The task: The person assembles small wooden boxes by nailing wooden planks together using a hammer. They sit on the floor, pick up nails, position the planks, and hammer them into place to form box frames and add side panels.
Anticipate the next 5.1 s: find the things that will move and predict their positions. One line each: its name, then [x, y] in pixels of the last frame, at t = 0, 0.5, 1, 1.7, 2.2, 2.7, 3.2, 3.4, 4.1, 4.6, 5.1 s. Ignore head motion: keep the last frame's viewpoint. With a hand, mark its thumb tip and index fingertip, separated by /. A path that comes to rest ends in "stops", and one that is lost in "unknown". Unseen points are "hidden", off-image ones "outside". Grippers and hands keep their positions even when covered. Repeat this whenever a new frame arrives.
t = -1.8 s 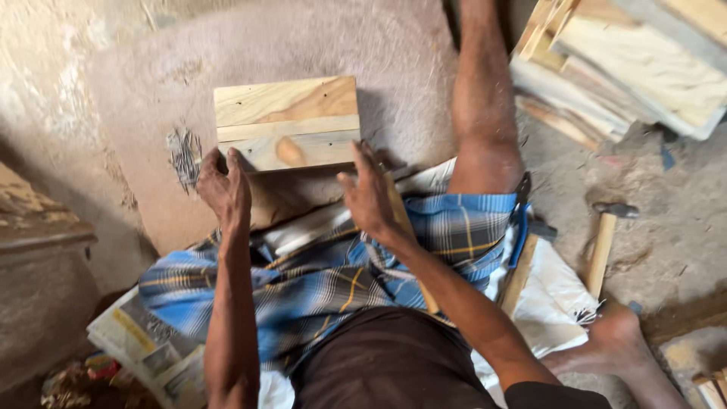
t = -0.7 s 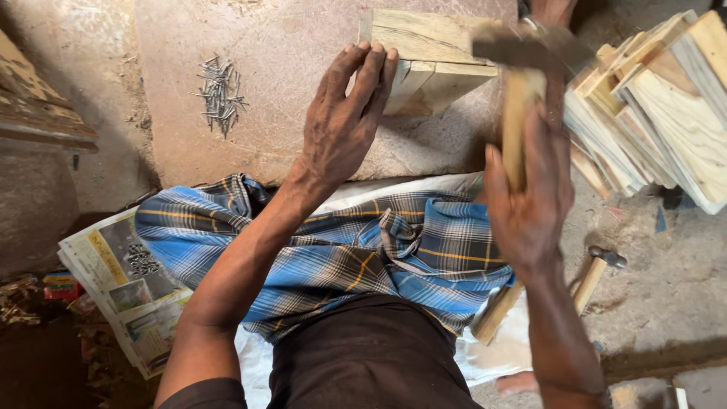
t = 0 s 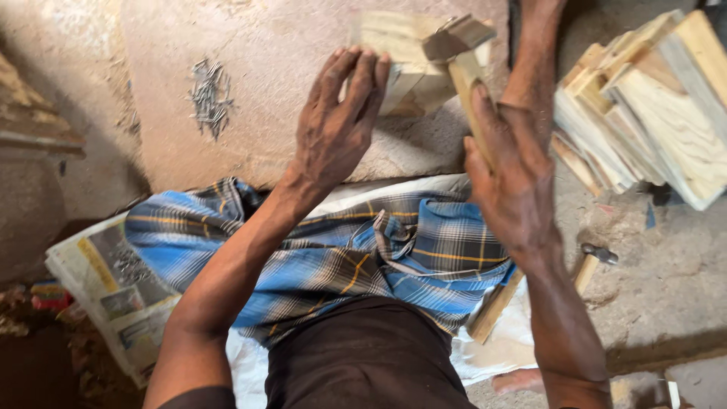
wooden box: [415, 62] [441, 42] [422, 64] [331, 94] [329, 100] [335, 100] [333, 100] [335, 101] [341, 106] stops
square-headed hammer with long wooden handle: [475, 102] [440, 235] [438, 243] [434, 254] [443, 202] [440, 178] [426, 212] [425, 211] [427, 229] stops
left hand: [372, 95]/[386, 58] [425, 60]/[449, 12] outside [307, 109]/[261, 73] [310, 114]/[258, 57] [316, 115]/[272, 60] [315, 113]/[268, 59] [316, 110]/[271, 55] [394, 110]/[392, 116] [284, 108]/[290, 101] [216, 93]/[208, 100]
right hand: [468, 140]/[477, 94] [423, 222]/[432, 191] [434, 107]/[462, 85] [405, 165]/[432, 127] [431, 183]/[454, 154] [431, 162]/[454, 131] [411, 198]/[430, 166] [407, 201]/[426, 167] [409, 212]/[426, 182] stops

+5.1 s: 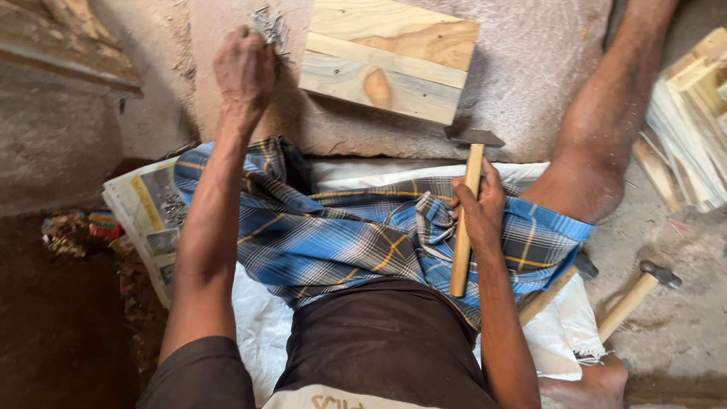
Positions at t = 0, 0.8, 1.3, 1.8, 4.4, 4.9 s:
wooden box: [389, 61] [389, 61] [389, 61] [389, 61] [389, 61] [376, 76]
square-headed hammer with long wooden handle: [468, 208] [479, 207] [478, 211] [514, 234] [493, 83] [519, 78]
left hand: [267, 46]/[259, 53] [354, 38]/[345, 42] [410, 32]/[410, 29] [352, 56]/[346, 32] [434, 43]/[431, 52] [410, 35]/[411, 29]
right hand: [455, 183]/[477, 156] [460, 224]/[481, 193] [463, 229]/[481, 196] outside [490, 146]/[514, 99] [498, 153]/[527, 117]

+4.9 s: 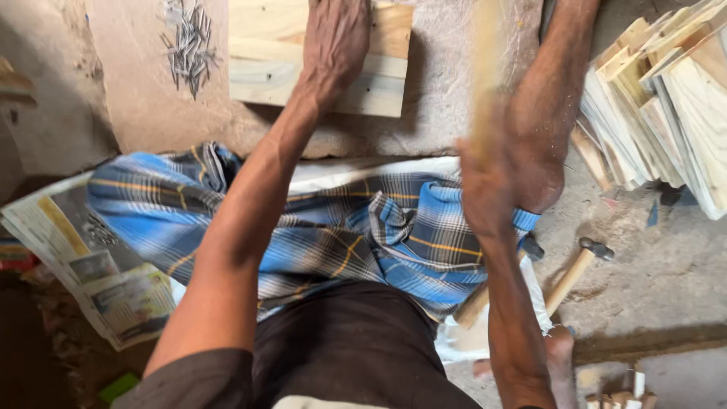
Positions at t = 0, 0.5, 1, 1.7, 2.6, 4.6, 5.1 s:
wooden box: [320, 57] [311, 41] [339, 24] [339, 24] [339, 24] hidden [348, 55]
square-headed hammer with long wooden handle: [488, 74] [440, 116] [488, 198] [488, 198] [488, 198] [525, 103] [460, 167]
left hand: [357, 8]/[357, 0] [356, 7]/outside [318, 19]/outside [201, 47]/[199, 27] [186, 21]/[180, 11] unknown
right hand: [461, 151]/[492, 114] [433, 189]/[452, 154] outside [412, 115]/[428, 76] [430, 140]/[449, 93] [505, 180]/[536, 164] [446, 208]/[475, 168]

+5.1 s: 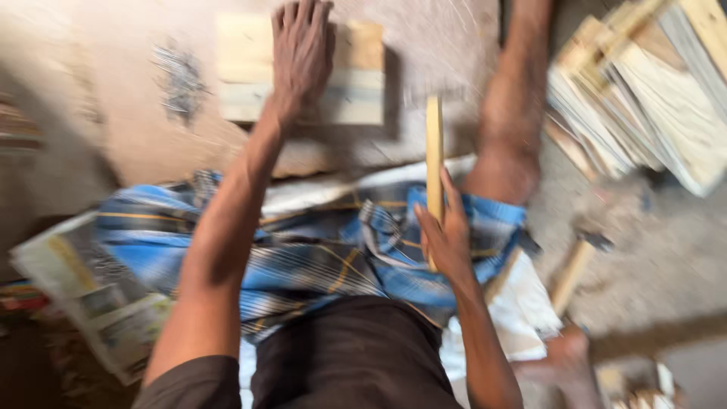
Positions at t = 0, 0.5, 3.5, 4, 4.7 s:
wooden box: [301, 70] [301, 65] [301, 65] [386, 37] [340, 33]
square-headed hammer with long wooden handle: [434, 170] [425, 187] [440, 166] [450, 179] [450, 179]
left hand: [338, 21]/[337, 0] [149, 24]/[149, 24] [362, 83]/[375, 1] [368, 46]/outside [205, 55]/[192, 38]
right hand: [424, 209]/[448, 170] [406, 217]/[431, 178] [426, 217]/[447, 188] [415, 132]/[428, 107] [397, 101]/[424, 74]

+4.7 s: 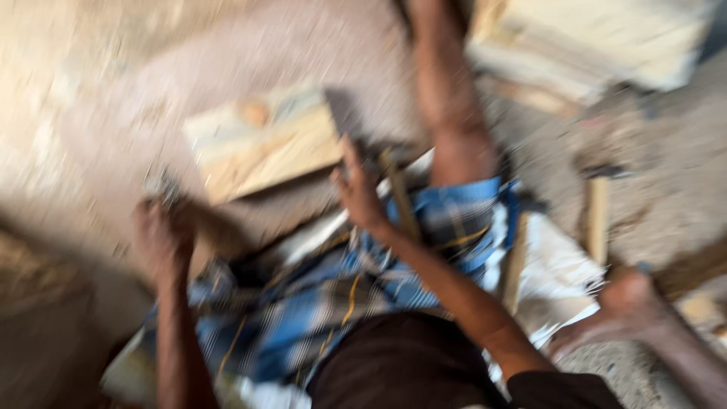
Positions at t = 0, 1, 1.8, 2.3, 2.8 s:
square-headed hammer with long wooden handle: [400, 199] [398, 200] [390, 208] [383, 225] [396, 240]
left hand: [180, 211]/[168, 203] [239, 167]/[234, 154] [291, 120]/[294, 121] [401, 142]/[405, 124] [449, 130]/[451, 110]
right hand: [332, 172]/[346, 139] [382, 204]/[400, 168] [380, 221]/[390, 185] [371, 215]/[384, 188] [379, 222]/[392, 193]

